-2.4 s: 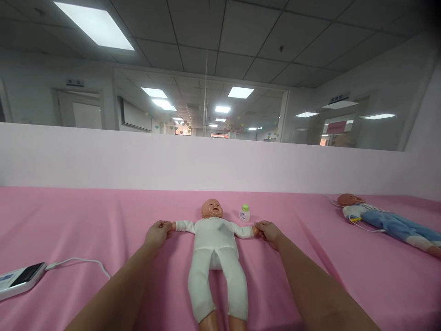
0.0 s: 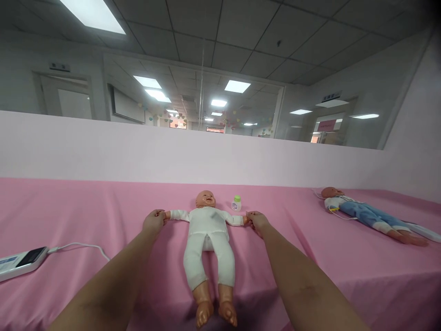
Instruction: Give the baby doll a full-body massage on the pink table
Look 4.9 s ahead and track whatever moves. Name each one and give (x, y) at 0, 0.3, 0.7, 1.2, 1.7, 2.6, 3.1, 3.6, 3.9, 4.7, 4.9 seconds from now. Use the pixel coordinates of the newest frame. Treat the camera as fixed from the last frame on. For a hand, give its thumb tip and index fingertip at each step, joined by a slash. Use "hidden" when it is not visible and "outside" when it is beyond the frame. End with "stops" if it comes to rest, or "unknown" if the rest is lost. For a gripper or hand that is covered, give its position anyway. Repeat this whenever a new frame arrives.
left hand: (165, 215)/(164, 213) (164, 217)/(164, 212) (167, 216)/(165, 214) (167, 214)/(165, 213) (167, 212)/(165, 215) (169, 214)/(166, 213) (176, 211)/(174, 212) (194, 214)/(194, 210) (194, 225)/(202, 216) (175, 212)/(172, 212) (186, 212)/(184, 207)

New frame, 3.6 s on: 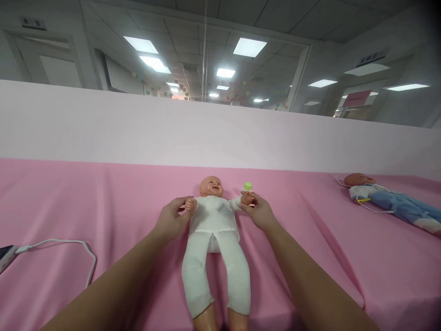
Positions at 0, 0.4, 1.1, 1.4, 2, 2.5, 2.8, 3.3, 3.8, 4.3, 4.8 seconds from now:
left hand: (195, 207)/(194, 201) (194, 219)/(206, 208) (172, 201)/(169, 201) (184, 204)/(183, 197) (194, 210)/(195, 203) (174, 199)/(173, 198) (196, 213)/(197, 205) (196, 216)/(198, 206) (175, 202)/(172, 204) (194, 219)/(201, 213) (182, 207)/(180, 206)

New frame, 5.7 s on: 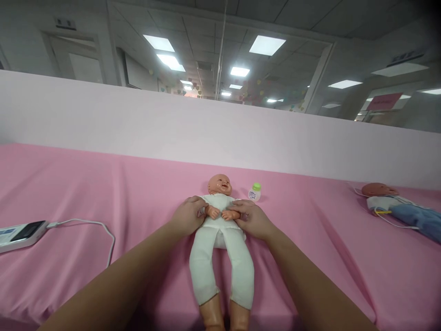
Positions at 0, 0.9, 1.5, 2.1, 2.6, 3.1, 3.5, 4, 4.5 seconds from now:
left hand: (202, 214)/(209, 210) (184, 196)/(182, 198) (202, 211)/(207, 202) (198, 201)/(196, 199) (199, 209)/(200, 197) (198, 205)/(197, 194) (199, 210)/(205, 200) (185, 196)/(183, 199) (189, 198)/(188, 198)
right hand: (235, 219)/(227, 210) (256, 201)/(257, 201) (238, 217)/(227, 206) (248, 203)/(250, 197) (253, 200)/(254, 198) (247, 205)/(247, 197) (235, 216)/(229, 210) (256, 202)/(256, 202) (251, 203)/(250, 198)

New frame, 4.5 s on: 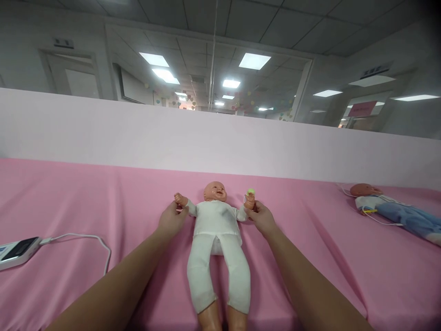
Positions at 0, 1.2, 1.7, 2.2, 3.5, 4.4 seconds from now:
left hand: (187, 207)/(186, 207) (182, 206)/(180, 207) (189, 208)/(187, 208) (184, 205)/(179, 204) (173, 210)/(174, 210) (182, 207)/(182, 204)
right hand: (247, 209)/(246, 204) (252, 210)/(253, 210) (244, 210)/(244, 205) (245, 210)/(246, 207) (243, 212)/(244, 206) (241, 214)/(242, 211)

